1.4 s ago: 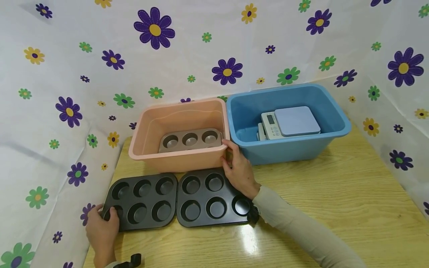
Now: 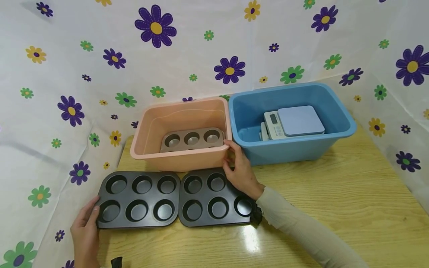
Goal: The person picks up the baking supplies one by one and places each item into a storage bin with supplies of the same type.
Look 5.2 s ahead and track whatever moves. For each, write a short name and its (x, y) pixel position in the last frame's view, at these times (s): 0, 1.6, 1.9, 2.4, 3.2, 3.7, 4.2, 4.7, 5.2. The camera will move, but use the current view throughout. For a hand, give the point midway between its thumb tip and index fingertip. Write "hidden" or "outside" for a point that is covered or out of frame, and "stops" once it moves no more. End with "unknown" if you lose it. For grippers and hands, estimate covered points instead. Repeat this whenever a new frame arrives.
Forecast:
black six-cup muffin tin: (139, 199) hidden (117, 201) (122, 178) (157, 133) (171, 126) (181, 124) (185, 130) (184, 134)

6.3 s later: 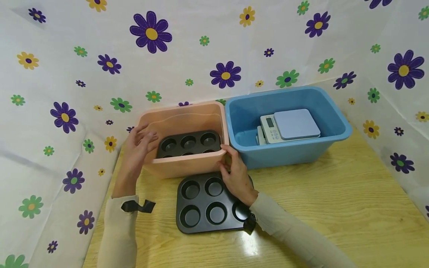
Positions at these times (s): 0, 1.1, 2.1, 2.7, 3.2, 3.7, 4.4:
left hand: (154, 127) (159, 161) (175, 186) (181, 193) stops

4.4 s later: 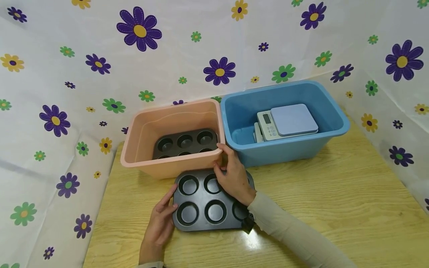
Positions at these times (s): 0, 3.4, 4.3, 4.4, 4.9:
black six-cup muffin tin: (214, 199) (167, 151) (172, 132) stops
left hand: (180, 193) (125, 145) (134, 130) stops

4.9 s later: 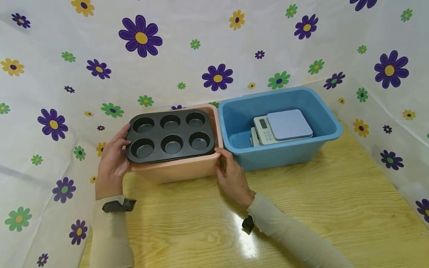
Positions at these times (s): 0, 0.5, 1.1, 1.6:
black six-cup muffin tin: (171, 136) (176, 139) (183, 151) (183, 151)
left hand: (134, 131) (141, 132) (148, 131) (145, 131)

